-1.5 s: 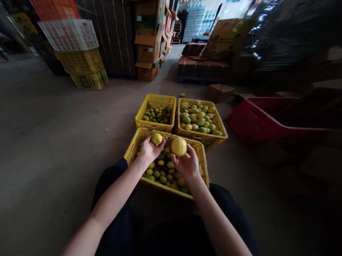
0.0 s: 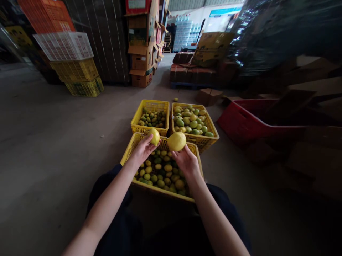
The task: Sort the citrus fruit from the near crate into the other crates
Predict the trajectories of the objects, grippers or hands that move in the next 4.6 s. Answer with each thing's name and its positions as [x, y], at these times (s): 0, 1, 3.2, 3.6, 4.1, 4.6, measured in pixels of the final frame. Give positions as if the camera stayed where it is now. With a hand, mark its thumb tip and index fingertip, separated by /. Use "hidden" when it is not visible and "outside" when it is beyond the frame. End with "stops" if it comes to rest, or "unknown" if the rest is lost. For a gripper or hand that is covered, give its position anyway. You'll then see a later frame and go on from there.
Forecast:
small yellow lemon: [153, 137] [151, 139] [162, 128] hidden hidden hidden
large yellow lemon: [176, 142] [177, 147] [200, 154] [182, 158] [186, 135] [189, 117]
left hand: [152, 135]/[155, 133] [147, 132]/[154, 133] [144, 134]/[145, 135] [155, 164]/[159, 157] [148, 178]/[158, 177] [151, 178]/[154, 174]
right hand: [183, 145]/[182, 143] [183, 144]/[178, 142] [206, 152]/[203, 144] [186, 153]/[183, 150] unknown

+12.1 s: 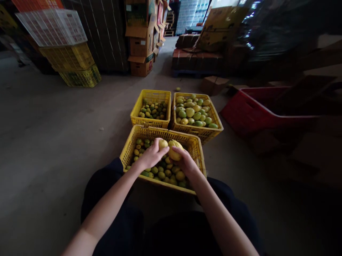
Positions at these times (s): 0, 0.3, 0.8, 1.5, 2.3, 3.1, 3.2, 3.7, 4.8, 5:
left hand: [167, 147]/[165, 142] [168, 153]/[165, 144] [170, 154]/[167, 140] [168, 152]/[167, 138] [157, 136]/[165, 142] [160, 138]/[161, 140] [164, 143]/[160, 138] [169, 151]/[165, 139] [163, 141]/[164, 139] [165, 141]/[166, 141]
right hand: [171, 146]/[170, 147] [171, 147]/[173, 143] [170, 152]/[176, 138] [170, 152]/[176, 138] [184, 140]/[173, 145] [178, 141]/[176, 144] [174, 145]/[177, 143] [170, 152]/[179, 144] [176, 144]/[172, 144] [176, 141]/[172, 144]

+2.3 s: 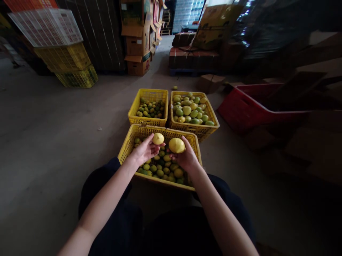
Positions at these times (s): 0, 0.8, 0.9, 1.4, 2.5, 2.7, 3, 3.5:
small yellow lemon: [158, 139] [157, 140] [157, 139] [159, 142] [157, 142] [159, 143] [158, 144] [155, 148]
large yellow lemon: [177, 146] [172, 146] [172, 145] [172, 146] [168, 146] [169, 147] [169, 148] [176, 147]
left hand: [153, 134]/[161, 139] [157, 135]/[157, 138] [160, 140]/[157, 136] [165, 148]/[161, 136] [159, 139]/[160, 136] [160, 139]/[162, 139] [158, 136]/[162, 139] [159, 144]/[159, 148]
right hand: [180, 137]/[169, 143] [174, 138]/[172, 141] [170, 142]/[173, 141] [166, 149]/[175, 142] [172, 141]/[168, 141] [172, 139]/[168, 141] [170, 140]/[165, 143] [175, 139]/[172, 142]

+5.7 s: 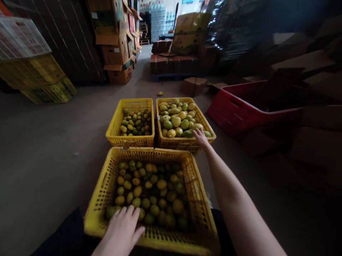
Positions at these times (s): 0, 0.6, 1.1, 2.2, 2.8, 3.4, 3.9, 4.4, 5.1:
dark green citrus: hidden hidden hidden [166, 175] [188, 188] [170, 194] [157, 203] [143, 190] [150, 190]
pale yellow-green citrus: [111, 213] [111, 213] [111, 213] hidden hidden [127, 172] [125, 179] stops
left hand: [139, 225]/[140, 211] [133, 251]/[134, 229] [111, 243]/[114, 223] [105, 225]/[107, 214] unknown
right hand: [192, 133]/[192, 130] [182, 180]/[178, 171] [167, 167]/[170, 163] [164, 170]/[164, 168] [188, 170]/[184, 172] [169, 177]/[168, 181] [157, 185]/[154, 191] [149, 183]/[140, 186] [156, 174]/[145, 184]

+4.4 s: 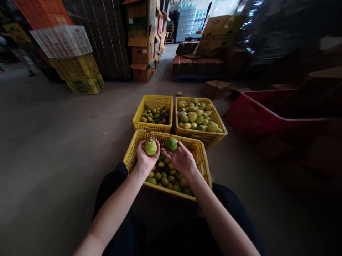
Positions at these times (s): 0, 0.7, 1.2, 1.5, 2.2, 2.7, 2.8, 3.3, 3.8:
dark green citrus: [172, 144] [176, 146] [175, 146] [173, 150] [176, 152] [175, 151] [177, 151] [175, 151] [162, 174]
pale yellow-green citrus: [150, 147] [151, 147] [152, 148] [152, 148] [158, 149] [159, 146] [159, 146] [157, 145] [140, 142]
left hand: [147, 141]/[150, 138] [148, 141]/[150, 138] [148, 142]/[149, 138] [148, 141]/[150, 138] [150, 145]/[156, 138] [154, 142]/[158, 138] [156, 141]/[160, 140] [153, 141]/[159, 138] [137, 136]/[141, 136]
right hand: [176, 141]/[170, 142] [180, 137]/[173, 142] [180, 138]/[173, 140] [175, 147]/[175, 142] [180, 142]/[175, 143] [177, 145]/[176, 143] [178, 143]/[178, 144] [178, 143]/[173, 145] [162, 162]/[162, 161]

